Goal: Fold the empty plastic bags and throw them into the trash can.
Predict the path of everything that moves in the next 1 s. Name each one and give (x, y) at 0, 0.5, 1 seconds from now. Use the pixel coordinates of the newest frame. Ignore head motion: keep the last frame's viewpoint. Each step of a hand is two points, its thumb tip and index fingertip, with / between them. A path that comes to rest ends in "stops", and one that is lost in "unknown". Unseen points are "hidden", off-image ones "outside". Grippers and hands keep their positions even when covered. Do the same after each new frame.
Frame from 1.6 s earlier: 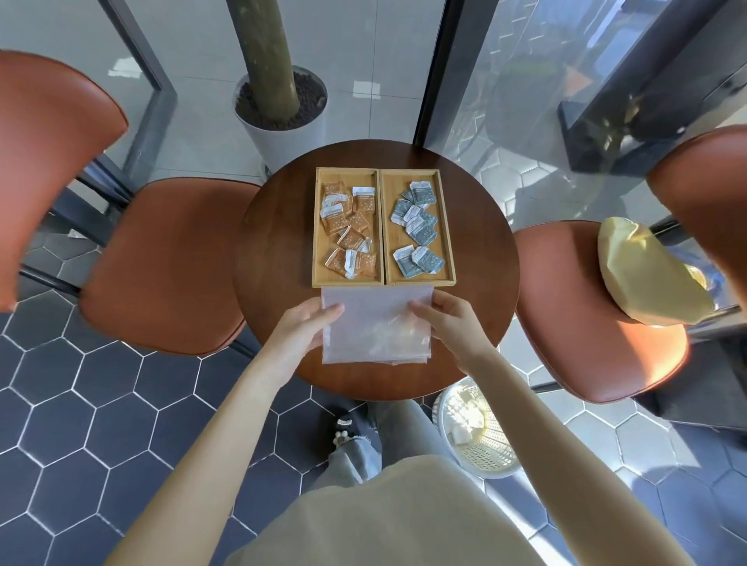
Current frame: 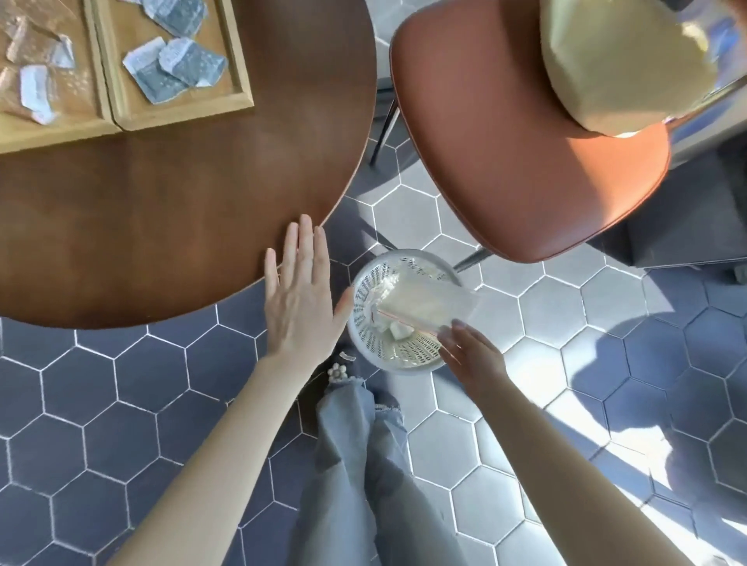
translucent plastic bags: (425, 301) (397, 302) (393, 298)
right hand: (452, 329)/(451, 323) (405, 317)/(408, 316) (420, 314)/(424, 303)

